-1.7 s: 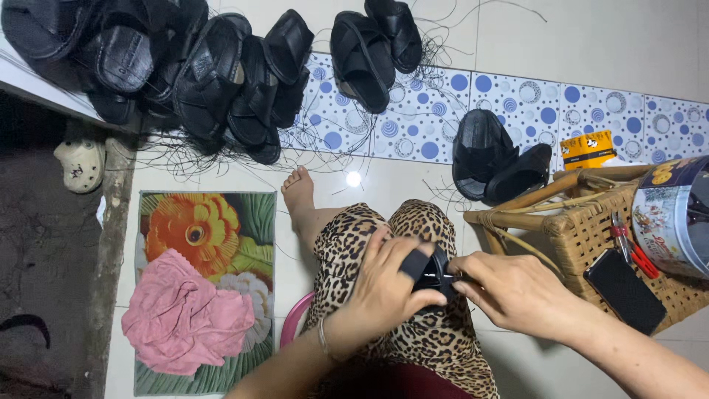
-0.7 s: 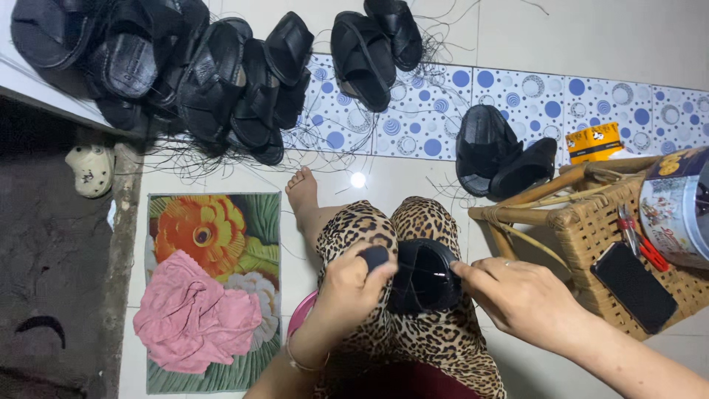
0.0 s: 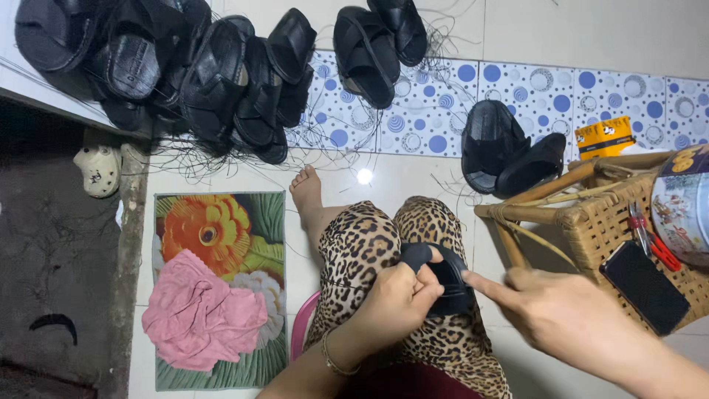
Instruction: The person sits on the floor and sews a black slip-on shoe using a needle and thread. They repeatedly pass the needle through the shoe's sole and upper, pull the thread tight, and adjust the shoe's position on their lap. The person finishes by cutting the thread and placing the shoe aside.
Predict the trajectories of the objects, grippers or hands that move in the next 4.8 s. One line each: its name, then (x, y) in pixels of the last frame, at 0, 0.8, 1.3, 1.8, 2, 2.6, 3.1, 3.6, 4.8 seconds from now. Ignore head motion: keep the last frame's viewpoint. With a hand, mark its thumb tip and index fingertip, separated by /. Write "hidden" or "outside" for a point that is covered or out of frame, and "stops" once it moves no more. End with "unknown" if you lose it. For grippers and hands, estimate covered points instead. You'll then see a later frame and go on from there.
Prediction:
black cross-strap sandal: (439, 279) (430, 278) (426, 275) (427, 281) (428, 276) (431, 267) (422, 276) (435, 274) (437, 271)
brass-handled sewing awl: (479, 286) (503, 297) (490, 294) (478, 291) (501, 295) (500, 276) (515, 268) (465, 273) (463, 271)
black sewing thread: (431, 274) (448, 280) (483, 258) (406, 263) (421, 275) (454, 258) (412, 278) hidden hidden
left hand: (435, 282)/(437, 260) (418, 268)/(420, 252) (405, 278)/(417, 271) (377, 261)/(399, 276) (283, 215)/(303, 220) (443, 290)/(435, 261) (258, 243)/(253, 244) (447, 292)/(427, 241) (449, 298)/(432, 249)
right hand: (509, 306)/(470, 276) (472, 298)/(478, 312) (543, 233)/(542, 230) (456, 296)/(446, 269) (473, 296)/(471, 308) (468, 270)/(459, 254) (506, 279)/(484, 245) (491, 290)/(457, 269) (476, 284)/(463, 266)

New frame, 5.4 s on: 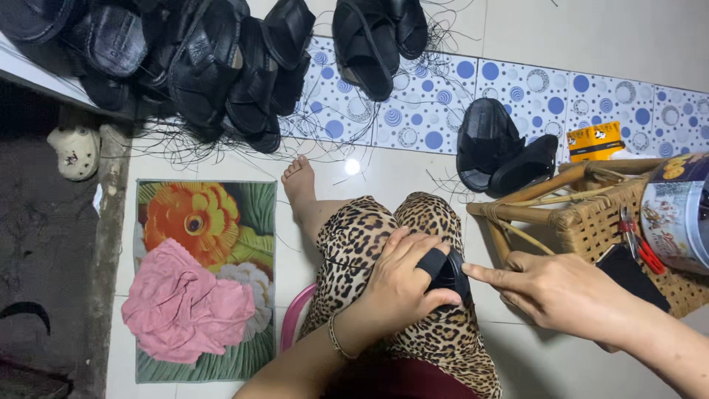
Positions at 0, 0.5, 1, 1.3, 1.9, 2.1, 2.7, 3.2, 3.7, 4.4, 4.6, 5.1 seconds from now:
black cross-strap sandal: (450, 279) (448, 276) (448, 280) (444, 277) (437, 278) (440, 283) (434, 284) (426, 279) (426, 279) (427, 277) (427, 274) (440, 288)
brass-handled sewing awl: (472, 277) (468, 276) (465, 276) (457, 276) (464, 280) (507, 290) (495, 299) (666, 201) (507, 289) (491, 282) (487, 280) (566, 289)
black sewing thread: hidden hidden hidden hidden hidden hidden (435, 290) (479, 260) (421, 273) (399, 266) (406, 268) (401, 316)
left hand: (464, 301)/(445, 250) (461, 299)/(443, 250) (463, 296)/(445, 249) (461, 297)/(441, 249) (440, 287)/(432, 298) (439, 278)/(442, 270) (428, 276)/(430, 256) (416, 320)/(393, 327) (295, 217)/(324, 223) (320, 244)/(328, 260) (302, 265)/(316, 287) (367, 331)/(372, 355)
right hand: (506, 293)/(467, 268) (498, 289)/(461, 270) (501, 293)/(463, 269) (466, 285)/(470, 274) (486, 297)/(465, 274) (549, 317)/(499, 278) (461, 303)/(440, 293) (630, 187)/(638, 168) (476, 284)/(468, 300) (430, 294)/(435, 229) (459, 280)/(458, 229) (535, 296)/(528, 234)

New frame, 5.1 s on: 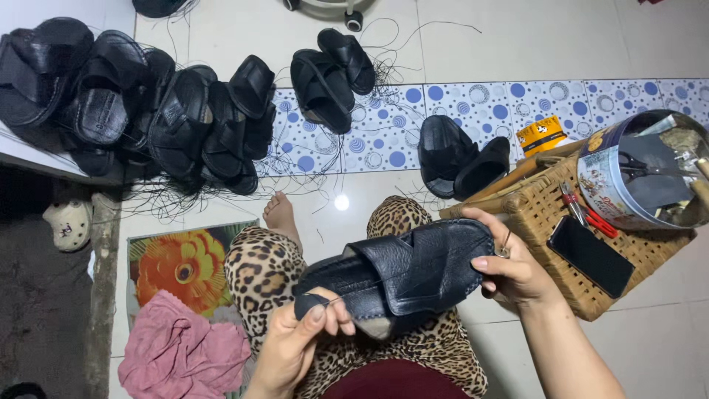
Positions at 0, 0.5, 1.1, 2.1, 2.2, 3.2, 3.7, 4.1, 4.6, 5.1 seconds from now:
black cross-strap sandal: (399, 275) (374, 261) (373, 259) (370, 253) (367, 247) (368, 251) (367, 256) (362, 252) stops
brass-handled sewing awl: (502, 253) (420, 298) (416, 288) (412, 288) (411, 283) (480, 281) (459, 296) (419, 304) hidden hidden
black sewing thread: (352, 294) (338, 299) hidden hidden hidden (434, 287) (410, 292) (387, 289) (434, 268) (346, 282)
left hand: (322, 310)/(332, 334) (218, 308)/(231, 326) (395, 299)/(379, 251) (405, 293)/(390, 254) (400, 293)/(382, 264) (371, 272)/(375, 245) (370, 281)/(371, 261) (382, 290)/(390, 275) (366, 311)/(355, 326) (270, 250)/(288, 267)
right hand: (476, 262)/(464, 213) (397, 297)/(398, 260) (438, 307)/(410, 282) (438, 303)/(420, 283) (424, 294)/(426, 283) (465, 301)/(446, 267) (431, 302)/(435, 306) (395, 302)/(387, 294) (505, 223)/(507, 203) (419, 258)/(423, 287)

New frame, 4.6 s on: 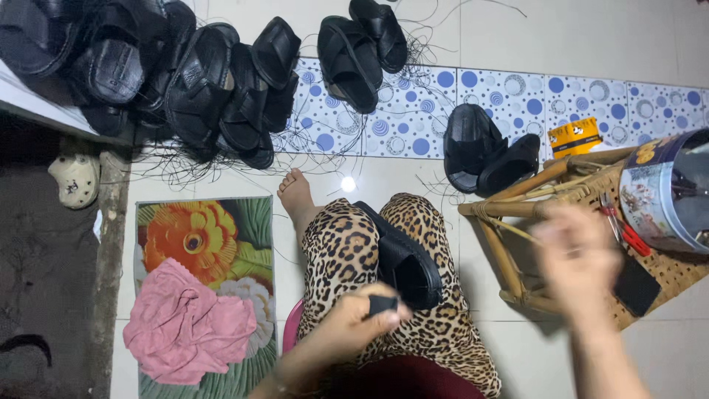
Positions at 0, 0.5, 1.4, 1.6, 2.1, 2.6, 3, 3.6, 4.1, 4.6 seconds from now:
brass-handled sewing awl: hidden hidden (451, 280) (450, 280) (452, 283) (441, 281) (446, 282) (522, 293) (457, 299) (668, 199)
black sewing thread: (470, 277) (378, 283) (359, 276) (408, 280) hidden hidden hidden (466, 286) (417, 288) (413, 284)
left hand: (397, 316)/(382, 329) (297, 240)/(316, 261) (282, 247)/(271, 242) (417, 287)/(392, 248) (440, 297)/(404, 280) (433, 299)/(411, 263) (432, 322)/(435, 309) (403, 268)/(407, 253) (410, 284)/(416, 266) (386, 319)/(358, 333)
right hand: (548, 235)/(553, 214) (460, 268)/(458, 297) (467, 299)/(440, 272) (470, 297)/(439, 275) (477, 299)/(446, 278) (451, 290)/(440, 274) (456, 294)/(439, 274) (514, 303)/(490, 260) (434, 300)/(419, 290) (641, 183)/(643, 180)

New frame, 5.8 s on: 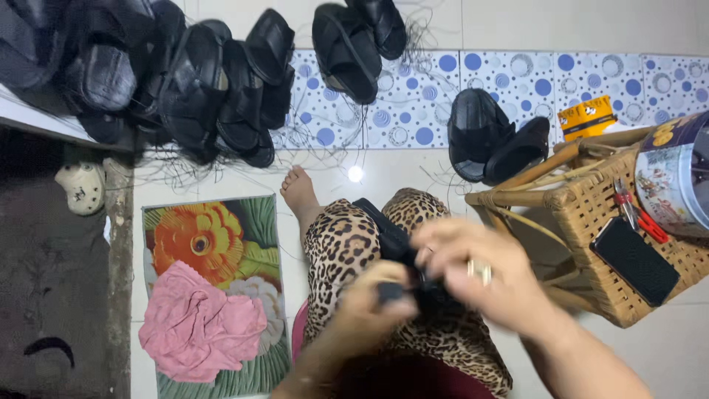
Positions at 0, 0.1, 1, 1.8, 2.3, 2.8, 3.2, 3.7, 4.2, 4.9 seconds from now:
black cross-strap sandal: (397, 244) (397, 244) (397, 244) (395, 230) (391, 228) (395, 235) stops
brass-handled sewing awl: (476, 270) (447, 234) (513, 259) (469, 293) (457, 285) (440, 289) (442, 290) (522, 296) (475, 310) (523, 311)
black sewing thread: (421, 277) (394, 281) (307, 302) hidden hidden hidden (417, 290) (462, 296) (428, 304) (454, 306)
left hand: (392, 299)/(392, 265) (299, 282)/(306, 269) (259, 307)/(255, 314) (428, 313)/(410, 256) (436, 309)/(415, 257) (405, 312)/(410, 302) (409, 294)/(407, 298) (403, 279)/(406, 251) (399, 285)/(396, 260) (418, 315)/(416, 284)
right hand: (438, 270)/(427, 270) (415, 247)/(414, 227) (490, 255)/(492, 210) (474, 315)/(437, 290) (483, 313)/(440, 285) (448, 300)/(447, 287) (452, 304)/(443, 284) (498, 310)/(478, 271) (454, 319)/(452, 307) (495, 311)/(487, 305)

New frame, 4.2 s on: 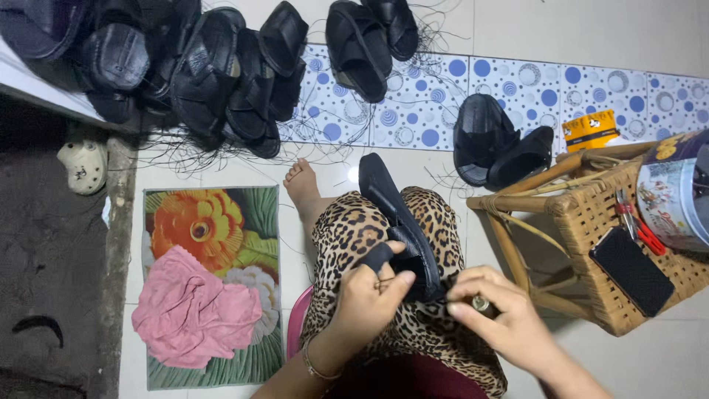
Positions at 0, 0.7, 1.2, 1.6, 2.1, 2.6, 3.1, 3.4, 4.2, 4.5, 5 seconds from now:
brass-handled sewing awl: (479, 303) (526, 305) (479, 317) (472, 321) (475, 327) (479, 312) (461, 314) (442, 319) (457, 316) (468, 306) (493, 284)
black sewing thread: (432, 295) (457, 299) (429, 307) (429, 310) (429, 309) (429, 300) (416, 305) (414, 303) (415, 281) (389, 284) (437, 275)
left hand: (404, 274)/(402, 250) (420, 306)/(420, 275) (398, 301)/(398, 294) (396, 297)/(398, 298) (401, 302)/(407, 291) (399, 304)/(406, 294) (400, 301)/(406, 290) (411, 306)/(423, 299) (376, 282)/(393, 283) (298, 233)/(320, 246) (410, 297)/(414, 278)
right hand: (457, 310)/(455, 299) (499, 304)/(490, 298) (457, 319)/(456, 305) (447, 327)/(449, 310) (451, 322)/(453, 327) (454, 313)/(453, 320) (430, 318)/(427, 317) (421, 310)/(417, 305) (439, 317)/(433, 287) (467, 286)/(453, 317) (463, 287)/(454, 260)

